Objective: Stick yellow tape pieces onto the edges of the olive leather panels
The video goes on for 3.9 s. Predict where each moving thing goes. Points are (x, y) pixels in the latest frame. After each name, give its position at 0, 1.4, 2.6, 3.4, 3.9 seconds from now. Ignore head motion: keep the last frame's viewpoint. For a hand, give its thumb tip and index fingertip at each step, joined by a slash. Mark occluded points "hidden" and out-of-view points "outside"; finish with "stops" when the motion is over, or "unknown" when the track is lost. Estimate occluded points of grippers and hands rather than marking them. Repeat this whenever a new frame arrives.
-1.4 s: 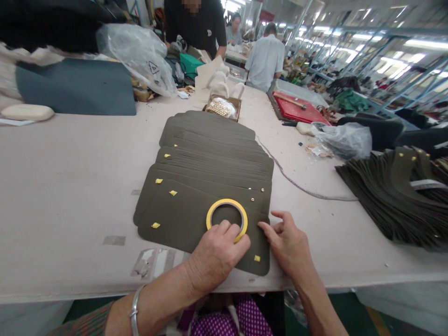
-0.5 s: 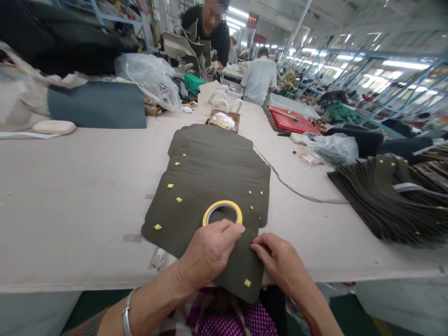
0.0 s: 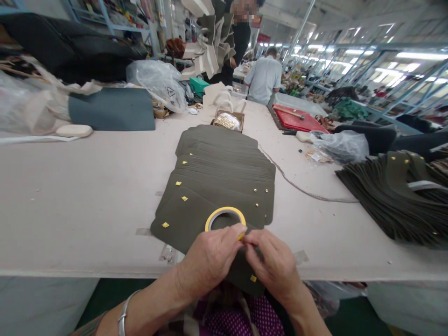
yellow tape roll: (225, 225) (216, 231) (214, 225) (224, 219) (235, 209)
olive leather panel: (207, 235) (206, 258) (204, 256) stops
yellow tape piece: hidden (260, 227) (249, 229) hidden hidden
left hand: (239, 244)/(247, 233) (229, 259)/(227, 260) (227, 249)/(229, 249) (238, 237)/(245, 235) (248, 224)/(248, 229)
right hand: (250, 244)/(242, 246) (259, 225)/(259, 229) (252, 230)/(252, 236) (249, 237)/(244, 239) (262, 208)/(260, 212)

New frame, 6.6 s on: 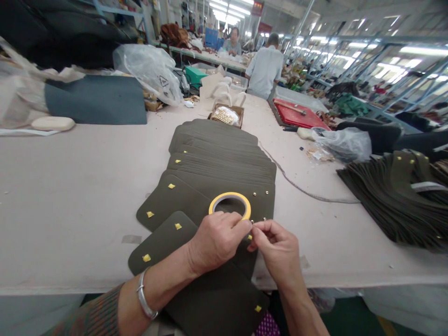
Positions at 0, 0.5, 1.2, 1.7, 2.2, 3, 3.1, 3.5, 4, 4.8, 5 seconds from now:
olive leather panel: (196, 215) (196, 215) (196, 215) (196, 215) (196, 215) (196, 215) (196, 215) (196, 215) (196, 215) (188, 224) (188, 223)
olive leather panel: hidden (206, 193) (206, 193) (206, 193) (208, 197) (207, 195) (207, 195) (207, 195) (207, 195) (200, 203) (200, 201)
yellow tape piece: hidden hidden hidden hidden hidden (253, 214) (260, 209) (255, 201) (255, 203) (246, 246) (246, 246)
left hand: (248, 231)/(245, 234) (242, 231)/(239, 233) (240, 232)/(238, 234) (238, 224)/(240, 225) (242, 226)/(255, 211) (247, 220)/(248, 224) (248, 221)/(250, 224) (243, 224)/(242, 226) (242, 222)/(241, 225) (246, 220)/(255, 210) (248, 223)/(256, 205)
right hand: (252, 227)/(251, 232) (255, 223)/(253, 227) (260, 223)/(258, 220) (254, 219)/(253, 222) (266, 229)/(260, 220) (256, 215)/(253, 218) (260, 208)/(258, 212) (257, 202)/(254, 203) (259, 207)/(258, 208) (260, 219)/(254, 213) (258, 224)/(250, 219)

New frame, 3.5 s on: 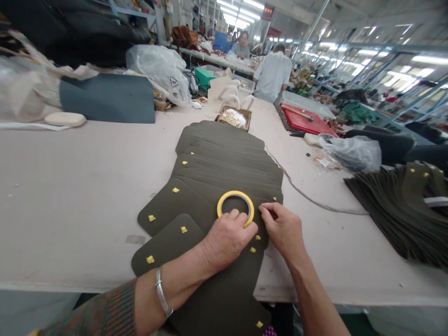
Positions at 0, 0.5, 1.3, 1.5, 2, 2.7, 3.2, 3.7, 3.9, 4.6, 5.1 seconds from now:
yellow tape roll: (235, 210) (233, 211) (238, 208) (241, 211) (240, 214) (236, 210) (236, 209) (236, 209) (236, 209) (245, 216) (241, 212)
olive leather panel: (199, 217) (199, 217) (193, 227) stops
olive leather panel: (213, 198) (213, 198) (205, 206) stops
yellow tape piece: (261, 207) (261, 209) (250, 254) stops
yellow tape piece: hidden hidden hidden hidden (261, 230) (265, 240) (263, 243) (262, 244) (261, 242) (265, 242) (265, 242)
left hand: (249, 230)/(247, 233) (248, 228)/(246, 231) (252, 228)/(263, 218) (255, 231)/(264, 212) (254, 233)/(255, 236) (247, 230)/(246, 232) (246, 229)/(247, 232) (246, 230)/(246, 232) (246, 229)/(246, 232) (259, 238)/(271, 220) (257, 232)/(256, 235)
right hand: (264, 208)/(260, 210) (266, 214)/(264, 214) (267, 227)/(261, 221) (265, 233)/(257, 227) (264, 232)/(260, 234) (268, 241)/(263, 246) (272, 249)/(269, 250) (267, 249)/(261, 247) (267, 246)/(261, 244) (276, 244)/(271, 234) (266, 236)/(261, 237)

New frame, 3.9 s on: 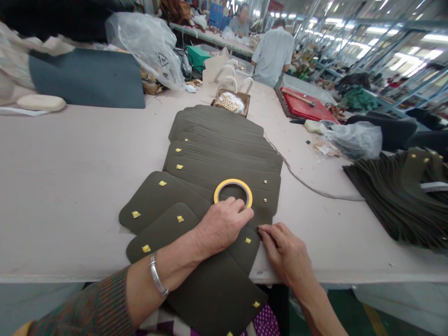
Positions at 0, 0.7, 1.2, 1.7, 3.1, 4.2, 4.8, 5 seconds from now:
yellow tape roll: (233, 197) (242, 204) (238, 200) (233, 194) (229, 190) (236, 196) (233, 193) (235, 192)
olive leather panel: (216, 187) (216, 187) (216, 187) (216, 187) (209, 196) stops
yellow tape piece: hidden hidden (260, 217) (266, 202) (262, 212) hidden (257, 243) (257, 243)
yellow tape piece: hidden hidden hidden hidden hidden (258, 210) (265, 192) (263, 191)
left hand: (243, 217)/(243, 220) (257, 225)/(270, 207) (255, 220)/(254, 222) (247, 213)/(245, 214) (244, 208)/(243, 211) (252, 213)/(253, 217) (246, 212)/(245, 214) (247, 213)/(244, 215)
right hand: (265, 233)/(259, 231) (274, 231)/(269, 221) (264, 223)/(259, 224) (270, 203)/(266, 204) (266, 215)/(262, 214) (262, 215)/(257, 218) (268, 192)/(265, 195) (265, 191)/(263, 189)

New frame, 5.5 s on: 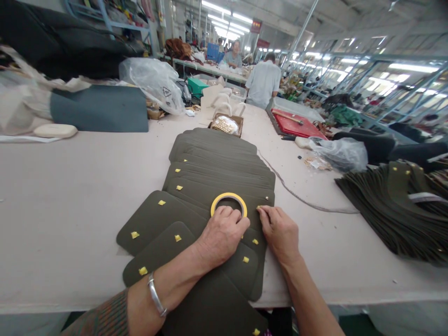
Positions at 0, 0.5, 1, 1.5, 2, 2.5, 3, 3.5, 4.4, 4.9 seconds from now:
yellow tape roll: (229, 210) (232, 213) (236, 214) (235, 217) (229, 212) (229, 212) (229, 212) (229, 212) (171, 203) (173, 204)
olive leather panel: (194, 296) (194, 296) (194, 296) (194, 296) (194, 296) (194, 296) (194, 296) (197, 298) (183, 269) (184, 265)
olive leather panel: (186, 233) (188, 234) (189, 233) (189, 233) (189, 233) (189, 233) (189, 233) (189, 233) (179, 248) (181, 248)
yellow tape piece: (256, 331) (256, 331) (256, 331) (256, 331) (256, 331) (256, 331) (256, 331) outside (237, 266) (246, 241)
left hand: (243, 227)/(242, 230) (248, 232)/(251, 230) (249, 237)/(255, 227) (249, 236)/(249, 241) (242, 231)/(242, 233) (241, 230)/(242, 232) (243, 231)/(243, 231) (247, 229)/(244, 230) (188, 218)/(191, 217) (189, 219)/(193, 218)
right hand: (262, 211)/(260, 210) (264, 212)/(263, 209) (258, 237)/(250, 237) (258, 228)/(257, 234) (260, 236)/(258, 241) (266, 236)/(264, 235) (268, 245)/(266, 252) outside (228, 274)/(241, 235) (227, 273)/(237, 254)

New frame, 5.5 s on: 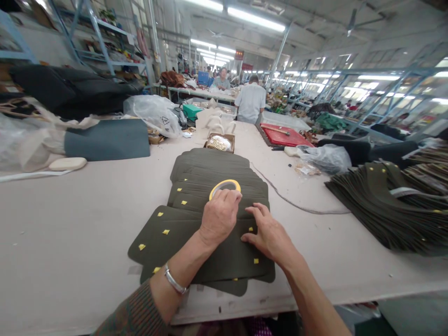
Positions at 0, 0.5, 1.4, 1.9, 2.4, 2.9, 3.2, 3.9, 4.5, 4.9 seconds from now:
yellow tape roll: (225, 193) (231, 199) (244, 216) (240, 217) (239, 217) (238, 221) (237, 221) (235, 213) stops
olive leather panel: (202, 245) (199, 252) (203, 256) stops
yellow tape piece: (251, 230) (251, 236) (257, 247) stops
yellow tape piece: hidden hidden hidden (259, 228) (272, 233) (264, 237) (264, 238) (263, 238) hidden hidden
left hand: (238, 200)/(240, 200) (243, 211)/(246, 212) (255, 232)/(259, 222) (253, 229)/(255, 233) (251, 235)/(250, 237) (249, 237)/(249, 239) (250, 237)/(250, 238) (248, 229)/(249, 232) (253, 232)/(258, 222) (251, 231)/(250, 236)
right hand: (246, 236)/(246, 213) (247, 244)/(247, 226) (263, 233)/(257, 232) (264, 233)/(259, 235) (271, 232)/(270, 235) (266, 236)/(264, 241) (270, 237)/(269, 233) (266, 237)/(266, 246) (261, 231)/(253, 230) (260, 232)/(257, 235)

